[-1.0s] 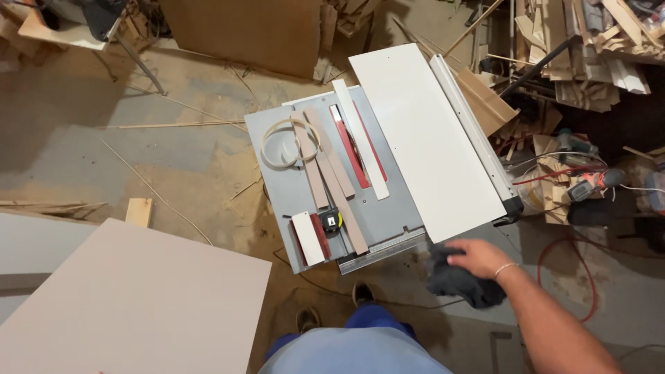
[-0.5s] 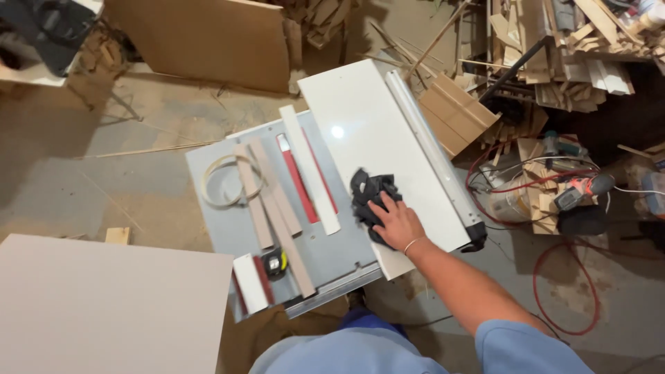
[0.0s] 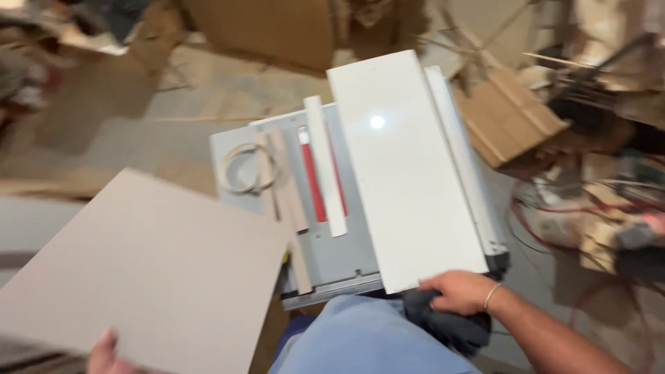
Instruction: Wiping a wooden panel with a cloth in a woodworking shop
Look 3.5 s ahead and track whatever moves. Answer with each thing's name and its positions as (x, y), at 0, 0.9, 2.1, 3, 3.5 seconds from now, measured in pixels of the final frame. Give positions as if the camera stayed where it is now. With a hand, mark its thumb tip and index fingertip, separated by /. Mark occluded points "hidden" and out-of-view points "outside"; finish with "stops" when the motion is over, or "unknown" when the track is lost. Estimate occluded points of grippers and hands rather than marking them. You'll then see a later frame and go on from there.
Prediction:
dark gray cloth: (449, 322) hidden (315, 271) stops
beige wooden panel: (151, 280) (201, 260) (408, 217) (385, 197) (408, 196)
white and red sanding block: (251, 278) (251, 278) (251, 278) (249, 269) (241, 260)
left hand: (112, 331)/(130, 308) (122, 281)/(154, 262) (302, 313)/(302, 303) (262, 289)/(241, 271) (249, 282)/(235, 264)
right hand: (433, 306)/(420, 293) (275, 247)/(267, 259) (431, 216)/(458, 244) (414, 256)/(436, 260) (432, 294)/(446, 287)

